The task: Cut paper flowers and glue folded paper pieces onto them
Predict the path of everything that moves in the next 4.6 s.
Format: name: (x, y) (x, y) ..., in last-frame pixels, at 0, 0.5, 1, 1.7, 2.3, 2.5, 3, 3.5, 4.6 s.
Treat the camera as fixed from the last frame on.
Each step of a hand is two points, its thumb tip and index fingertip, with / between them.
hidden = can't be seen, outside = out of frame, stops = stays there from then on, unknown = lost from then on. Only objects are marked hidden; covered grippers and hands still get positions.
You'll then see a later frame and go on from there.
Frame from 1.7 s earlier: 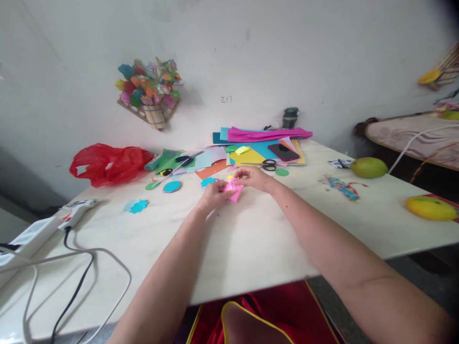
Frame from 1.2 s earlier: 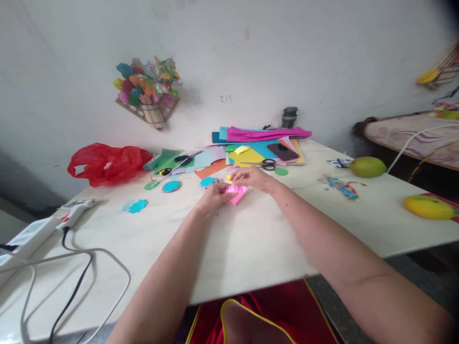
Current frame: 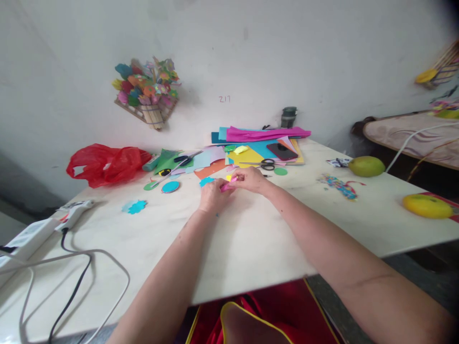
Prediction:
pink clay packet: (229, 184) (228, 184) (231, 183) (233, 179) (250, 172) (254, 181) stops
left hand: (233, 187)/(228, 187) (232, 186)/(226, 186) (233, 185)/(228, 180) (234, 180)/(232, 180) (199, 171)/(207, 176) (194, 172)/(203, 179) (203, 175)/(208, 180) (202, 175)/(205, 176) (207, 175)/(207, 173)
right hand: (227, 186)/(234, 183) (227, 183)/(232, 183) (230, 179)/(234, 180) (234, 176)/(237, 175) (250, 163)/(258, 166) (253, 172)/(260, 173) (252, 174)/(255, 175) (244, 160)/(246, 158) (243, 157)/(239, 153)

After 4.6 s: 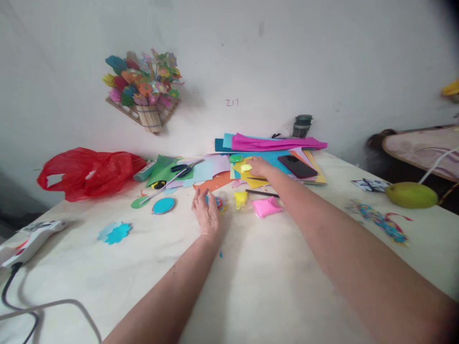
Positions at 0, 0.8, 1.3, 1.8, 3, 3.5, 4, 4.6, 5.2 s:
pale yellow clay packet: (245, 167) (230, 205) (241, 222) (238, 219) (240, 224) (239, 220) (235, 215) stops
left hand: (209, 194)/(209, 189) (226, 198)/(228, 200) (238, 210)/(236, 210) (233, 207)/(231, 208) (241, 212)/(238, 212) (241, 213)/(235, 210) (235, 205)/(231, 206) (235, 205)/(235, 206) (237, 207)/(236, 200)
right hand: (251, 170)/(246, 164) (232, 210)/(226, 196) (239, 197)/(238, 199) (246, 190)/(247, 196) (238, 199)/(242, 204) (241, 197)/(240, 203) (233, 216)/(231, 209) (233, 215)/(233, 208) (232, 215)/(230, 206)

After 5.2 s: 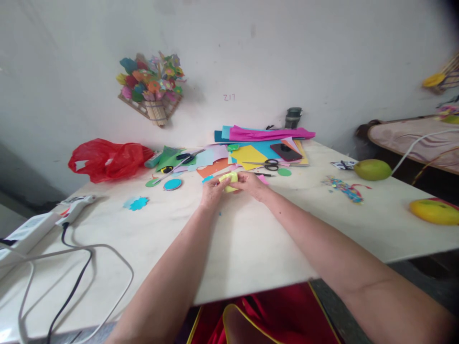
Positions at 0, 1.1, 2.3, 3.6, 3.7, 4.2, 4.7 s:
pale yellow clay packet: (230, 182) (231, 187) (235, 188) (237, 185) stops
right hand: (228, 185)/(227, 181) (226, 186)/(234, 186) (230, 181)/(239, 186) (232, 176)/(237, 181) (232, 176)/(237, 180) (233, 176)/(232, 177) (233, 175)/(234, 178)

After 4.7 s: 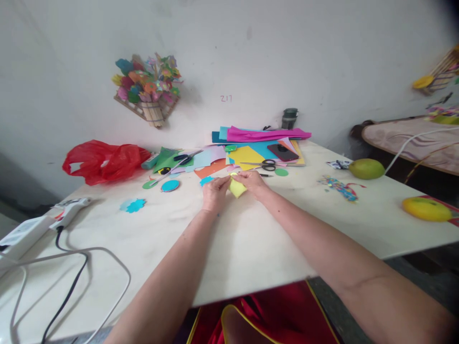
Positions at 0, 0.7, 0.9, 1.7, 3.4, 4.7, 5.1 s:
pale yellow clay packet: (237, 187) (238, 187) (238, 187) (256, 165) (250, 172) stops
green clay packet: (231, 148) (231, 148) (231, 148) (231, 148) (231, 148) (222, 174) (224, 180)
left hand: (229, 181)/(232, 179) (230, 180)/(232, 181) (231, 180)/(231, 180) (231, 179)/(227, 184) (213, 175)/(209, 172) (214, 167)/(218, 173) (217, 175)/(216, 178)
right hand: (231, 176)/(232, 179) (231, 176)/(234, 181) (231, 177)/(232, 180) (256, 154)/(259, 159) unknown

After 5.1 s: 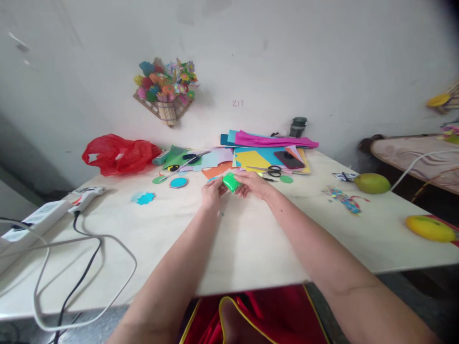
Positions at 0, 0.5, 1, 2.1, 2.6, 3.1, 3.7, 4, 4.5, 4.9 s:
left hand: (225, 176)/(223, 179) (226, 176)/(225, 177) (227, 176)/(226, 180) (225, 176)/(223, 181) (232, 179)/(231, 179) (238, 185)/(232, 185) (238, 189)/(227, 173) (231, 185)/(227, 173) (236, 187)/(231, 175) (237, 189)/(233, 178)
right hand: (233, 175)/(230, 181) (230, 182)/(232, 185) (229, 181)/(234, 188) (232, 186)/(226, 184) (235, 180)/(231, 176) (237, 180)/(236, 182) (235, 181)/(241, 184) (233, 180)/(238, 184) (235, 184)/(236, 187) (238, 186)/(237, 188)

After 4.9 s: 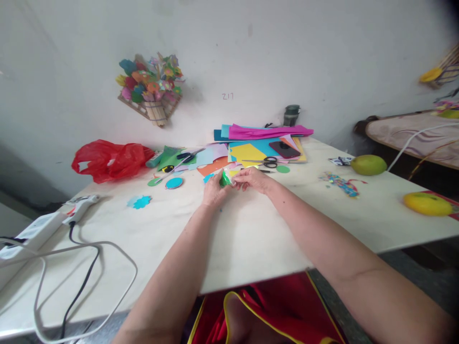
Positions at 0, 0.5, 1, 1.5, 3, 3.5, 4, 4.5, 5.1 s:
left hand: (233, 184)/(229, 173) (232, 186)/(228, 171) (231, 186)/(227, 170) (229, 188)/(228, 170) (226, 177)/(225, 180) (228, 179)/(228, 183) (227, 178)/(225, 181) (230, 180)/(227, 183) (231, 187)/(228, 171)

